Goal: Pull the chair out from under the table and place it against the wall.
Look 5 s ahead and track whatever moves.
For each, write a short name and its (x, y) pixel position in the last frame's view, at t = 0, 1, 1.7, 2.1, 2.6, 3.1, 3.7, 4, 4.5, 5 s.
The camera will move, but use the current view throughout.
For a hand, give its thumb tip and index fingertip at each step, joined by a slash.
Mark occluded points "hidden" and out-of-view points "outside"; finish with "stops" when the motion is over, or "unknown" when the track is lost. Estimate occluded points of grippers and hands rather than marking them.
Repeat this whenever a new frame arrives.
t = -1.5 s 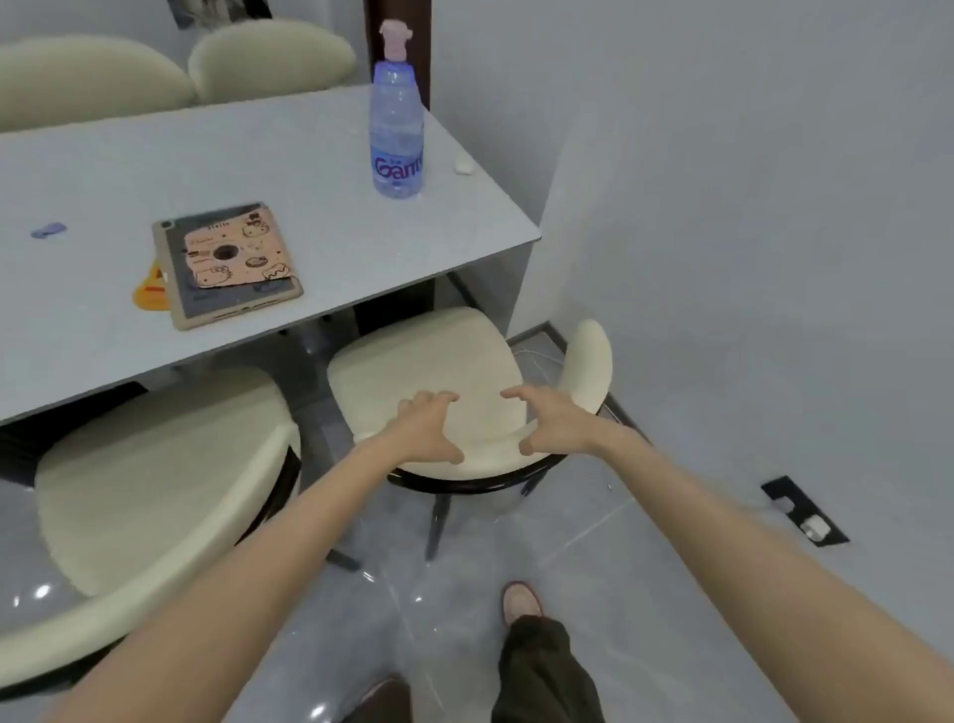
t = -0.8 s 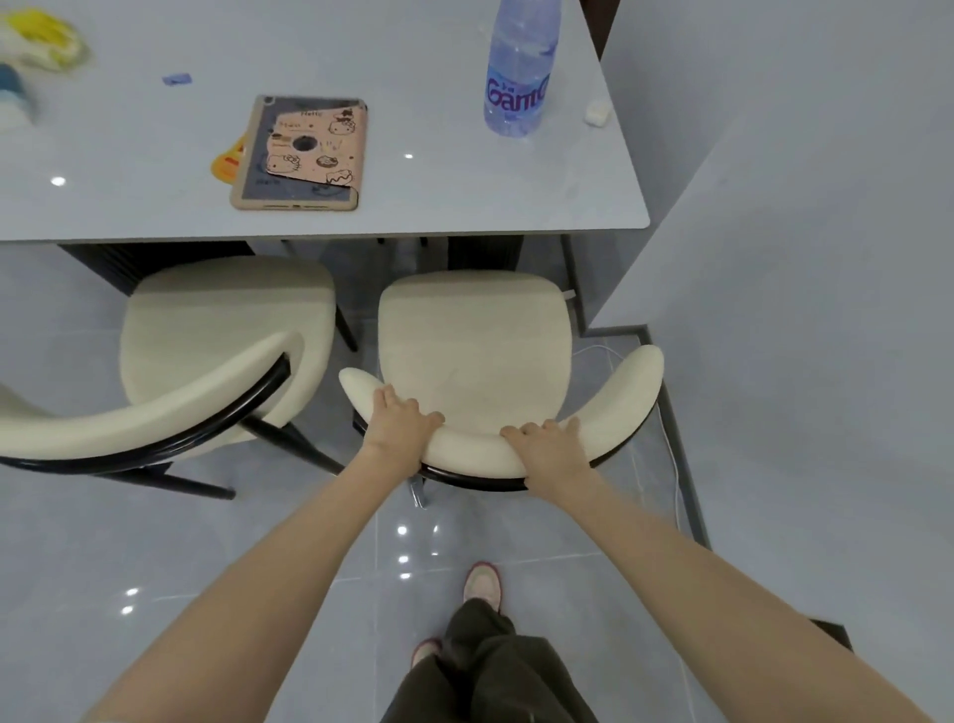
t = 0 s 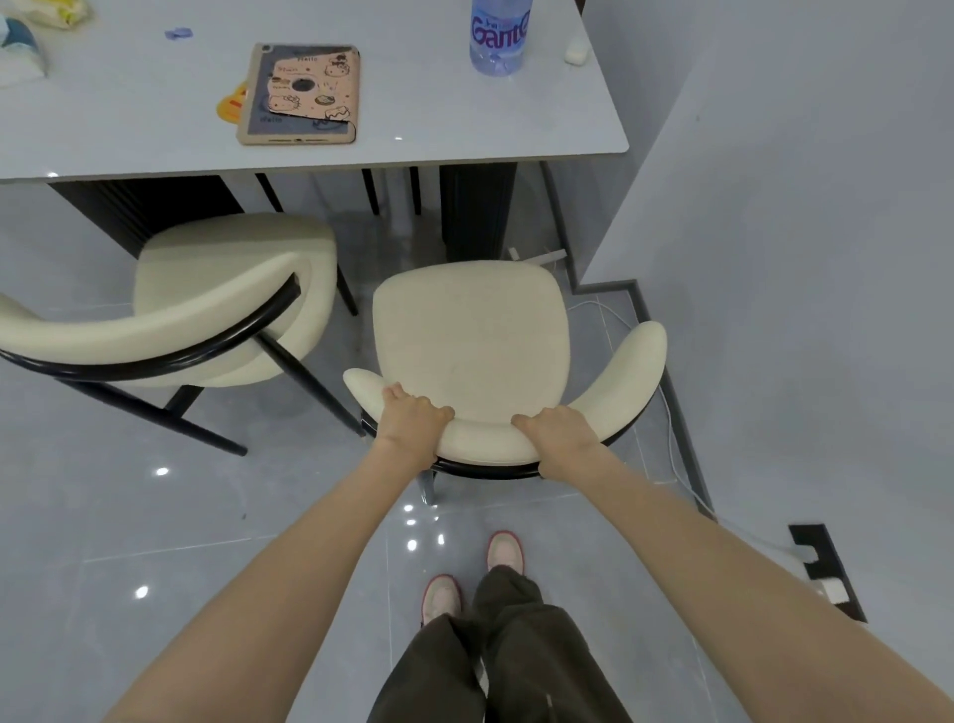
cream chair with black legs: (477, 373) (547, 526) (557, 581) (571, 588) (682, 609) (758, 658) (793, 660) (802, 655) (798, 659) (787, 639)
left hand: (424, 448)/(436, 415) (573, 678)/(545, 638) outside/(541, 704) outside outside outside outside outside outside outside
right hand: (546, 452)/(525, 423) (683, 619)/(645, 593) outside/(617, 708) outside outside/(832, 709) outside outside outside outside outside

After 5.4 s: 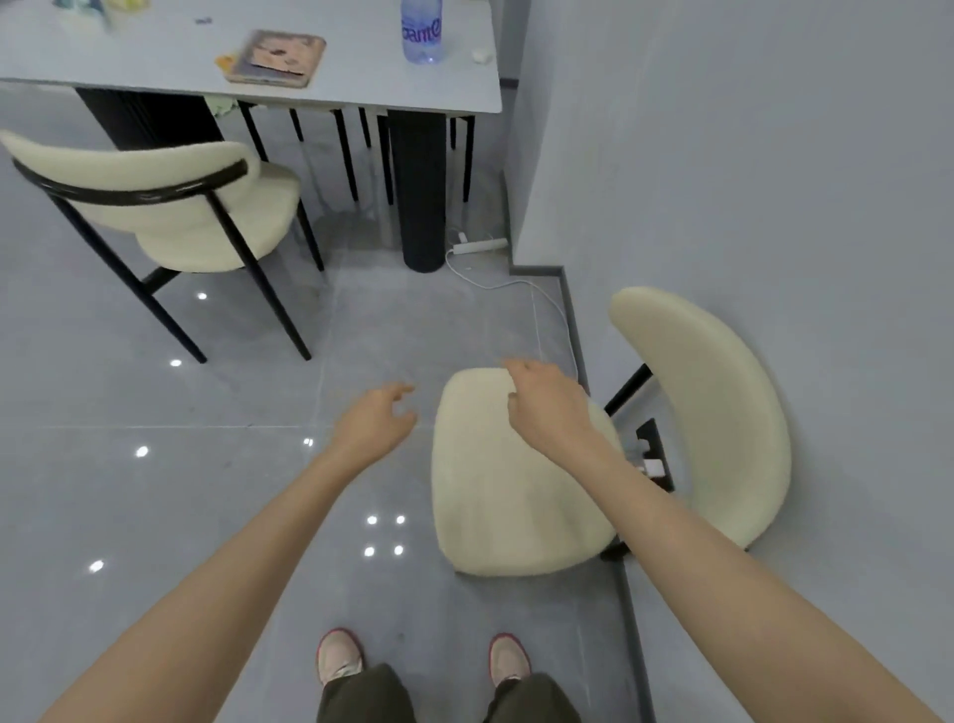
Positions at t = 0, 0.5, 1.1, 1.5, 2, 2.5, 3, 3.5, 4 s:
cream chair with black legs: (186, 209) (186, 209) (186, 209) (211, 213) (229, 241) (228, 242) (213, 265) (211, 294) (208, 340)
left hand: (411, 410)/(409, 383) (157, 321)/(159, 290) (95, 182)/(70, 133) (77, 162)/(59, 112) (67, 183)/(94, 172) (63, 197)/(97, 174) (35, 242)/(71, 220) (18, 330)/(55, 295) outside/(31, 385)
right hand: (520, 392)/(507, 358) (285, 315)/(281, 282) (163, 162)/(155, 140) (138, 141)/(127, 118) (138, 180)/(139, 173) (137, 184)/(136, 177) (127, 231)/(122, 226) (117, 309)/(116, 299) (96, 412)/(94, 387)

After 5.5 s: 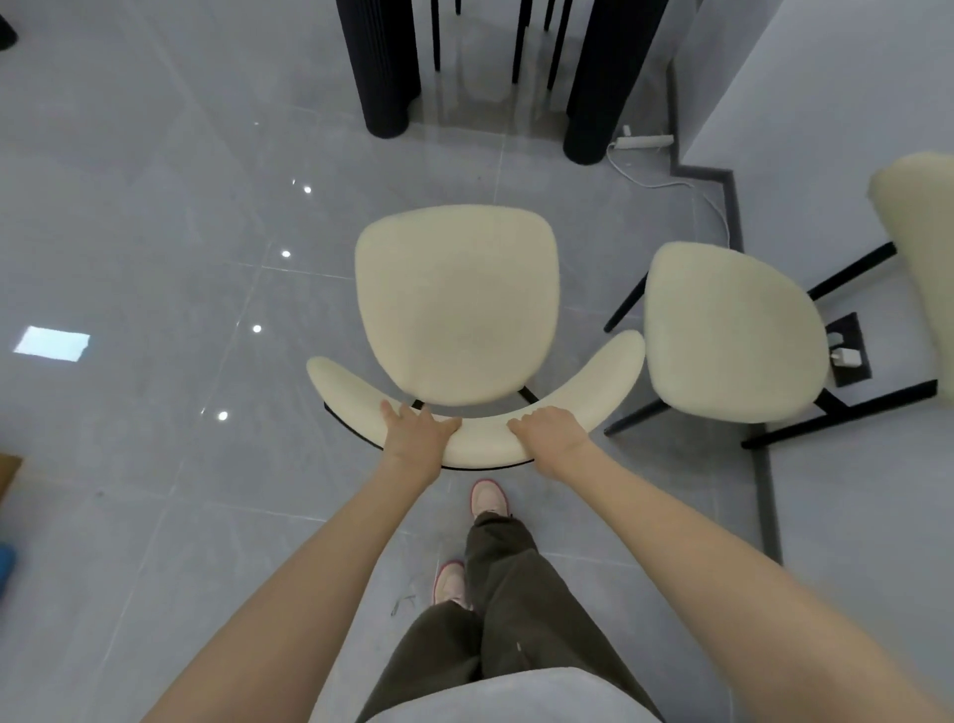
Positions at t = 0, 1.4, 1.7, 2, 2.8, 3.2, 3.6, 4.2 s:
cream chair with black legs: (462, 335) (550, 446) (544, 442) (550, 447) (598, 547) (602, 554) (603, 546) (621, 551)
left hand: (428, 455)/(454, 412) (567, 619)/(574, 558) (501, 598)/(507, 541) (514, 606)/(533, 552) outside outside (724, 626)/(787, 614) (837, 641)/outside
right hand: (541, 438)/(522, 422) (677, 596)/(639, 545) (591, 645)/(568, 600) (582, 661)/(571, 625) outside outside outside outside

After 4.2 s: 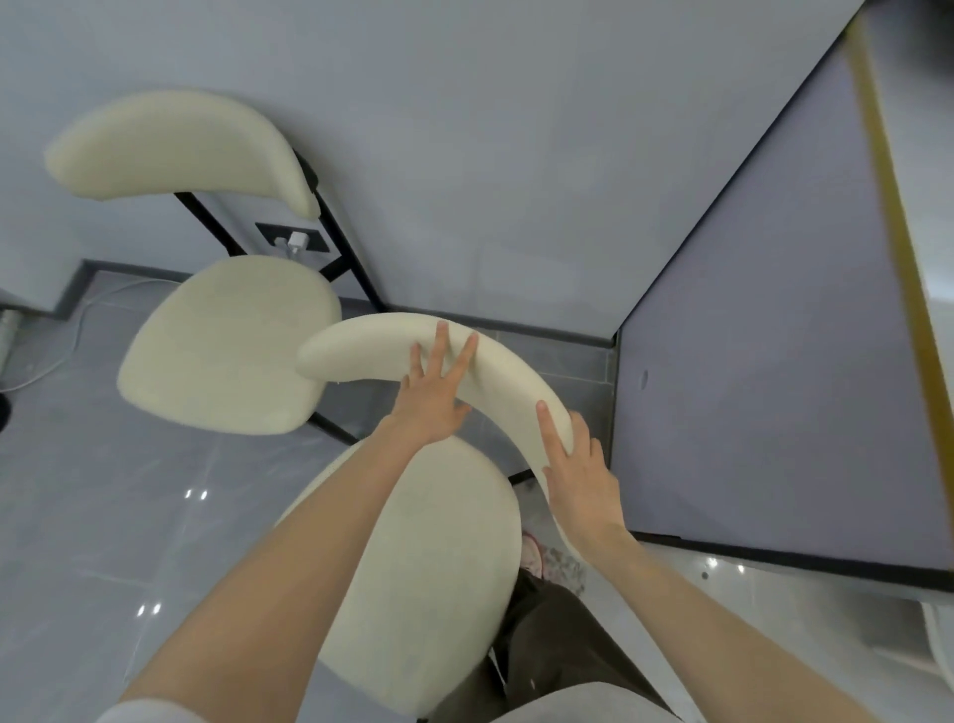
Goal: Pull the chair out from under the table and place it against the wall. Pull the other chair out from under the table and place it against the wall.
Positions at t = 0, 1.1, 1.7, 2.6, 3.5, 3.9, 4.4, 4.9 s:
cream chair with black legs: (425, 514) (457, 402) (467, 353) (465, 336) (465, 336) (465, 336) (465, 336) hidden
left hand: (462, 402)/(470, 331) (448, 250)/(469, 199) (433, 192)/(448, 141) (420, 199)/(424, 151) (172, 496)/(136, 444) outside outside outside
right hand: (554, 476)/(551, 400) (600, 283)/(564, 210) (585, 215)/(554, 146) (550, 201)/(536, 156) (304, 421)/(261, 379) outside outside outside

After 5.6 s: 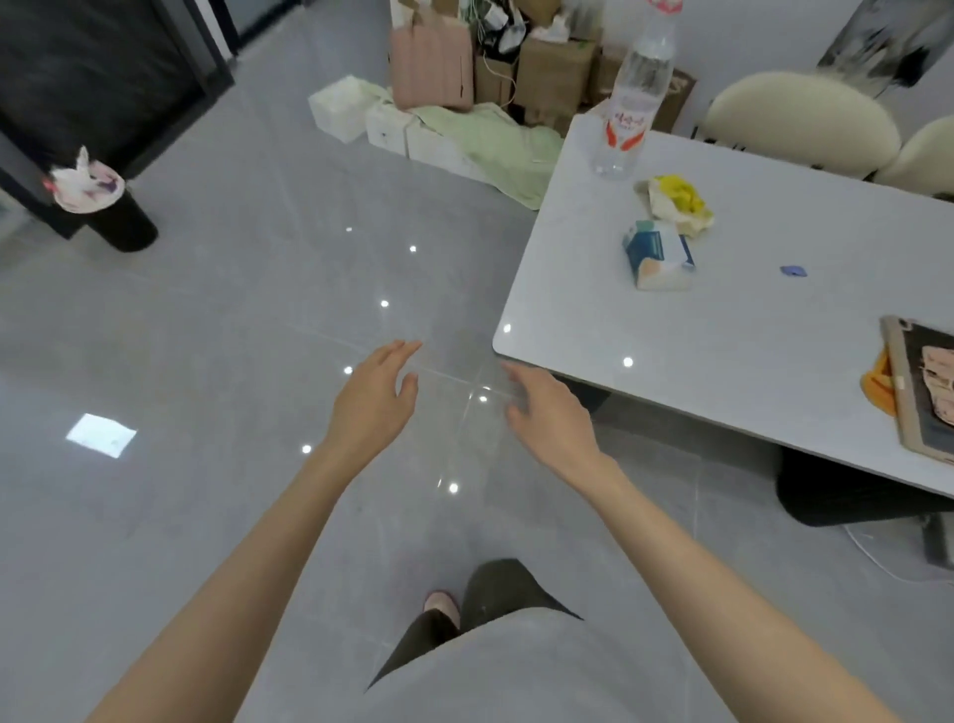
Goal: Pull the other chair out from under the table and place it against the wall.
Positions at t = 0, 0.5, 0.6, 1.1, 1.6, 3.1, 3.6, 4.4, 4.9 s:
cream chair with black legs: (797, 125) (797, 125) (797, 125) (797, 125) (797, 125) (784, 127) (759, 117) (669, 93) (614, 83)
left hand: (410, 375)/(416, 341) (395, 146)/(408, 129) (396, 117)/(411, 102) (437, 23)/(453, 15) outside (819, 77)/(823, 97) (781, 67)/(789, 84) (647, 55)/(662, 62) (578, 47)/(607, 52)
right hand: (514, 401)/(504, 361) (463, 180)/(467, 160) (460, 151)/(463, 133) (486, 59)/(496, 48) (574, 18)/(592, 12) (759, 80)/(790, 97) (728, 74)/(757, 86) (618, 69)/(643, 77) (565, 68)/(582, 74)

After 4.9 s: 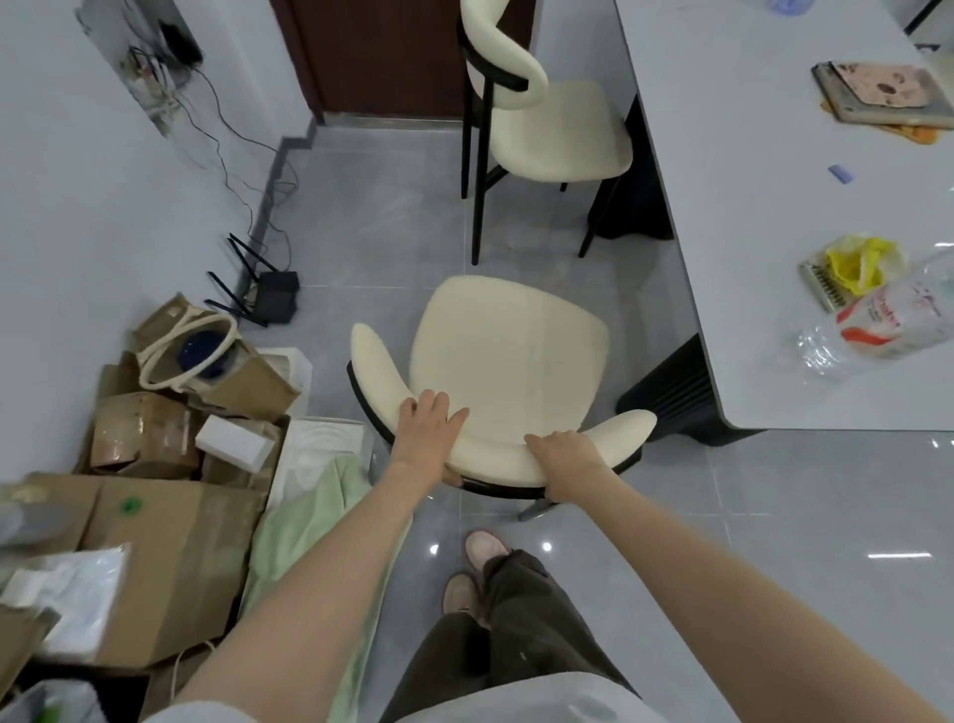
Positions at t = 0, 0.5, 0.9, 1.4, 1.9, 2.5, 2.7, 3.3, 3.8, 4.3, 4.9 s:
cream chair with black legs: (504, 388) (496, 458) (530, 537) (536, 634) outside outside outside outside outside outside outside
left hand: (457, 471)/(461, 409) (434, 580)/(452, 525) (474, 720)/(490, 647) outside outside outside outside outside outside outside outside
right hand: (551, 481)/(535, 445) (564, 587)/(549, 543) outside/(603, 700) outside outside outside outside outside outside outside outside

